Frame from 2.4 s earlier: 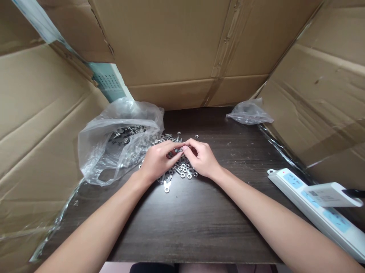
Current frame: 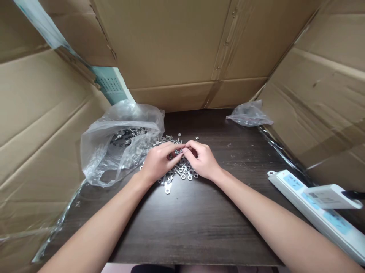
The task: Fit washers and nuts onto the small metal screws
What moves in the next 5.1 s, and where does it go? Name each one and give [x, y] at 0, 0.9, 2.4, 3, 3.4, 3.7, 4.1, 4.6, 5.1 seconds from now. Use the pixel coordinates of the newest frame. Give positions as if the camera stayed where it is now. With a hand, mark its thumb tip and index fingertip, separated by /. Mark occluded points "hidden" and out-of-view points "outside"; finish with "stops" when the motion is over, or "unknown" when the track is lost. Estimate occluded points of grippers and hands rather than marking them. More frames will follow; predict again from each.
small metal screw with washer and nut: [182, 151] [182, 150] [182, 149] [117, 137] [122, 149] hidden hidden hidden hidden
left hand: [181, 153]/[186, 147] [182, 152]/[185, 146] [180, 151]/[183, 144] [118, 140]/[117, 139] [123, 153]/[122, 150] [123, 149]/[124, 144] [155, 139]/[158, 134] [160, 146]/[163, 138] [159, 146]/[164, 144]

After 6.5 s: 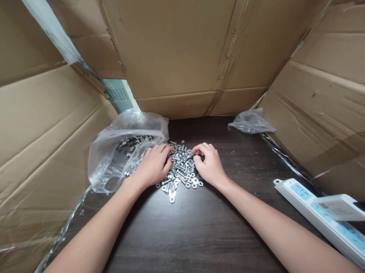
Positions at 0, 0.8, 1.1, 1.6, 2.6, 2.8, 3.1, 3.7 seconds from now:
left hand: [170, 158]/[176, 152] [171, 158]/[175, 155] [170, 158]/[173, 156] [171, 158]/[176, 156] [170, 159]/[175, 158] [169, 160]/[174, 157] [170, 161]/[179, 158] [172, 154]/[181, 146]
right hand: [198, 156]/[193, 156] [195, 160]/[189, 158] [188, 164]/[178, 154] [185, 163]/[178, 159] [198, 155]/[192, 158] [198, 155]/[192, 157] [201, 153]/[193, 156] [201, 152]/[194, 156]

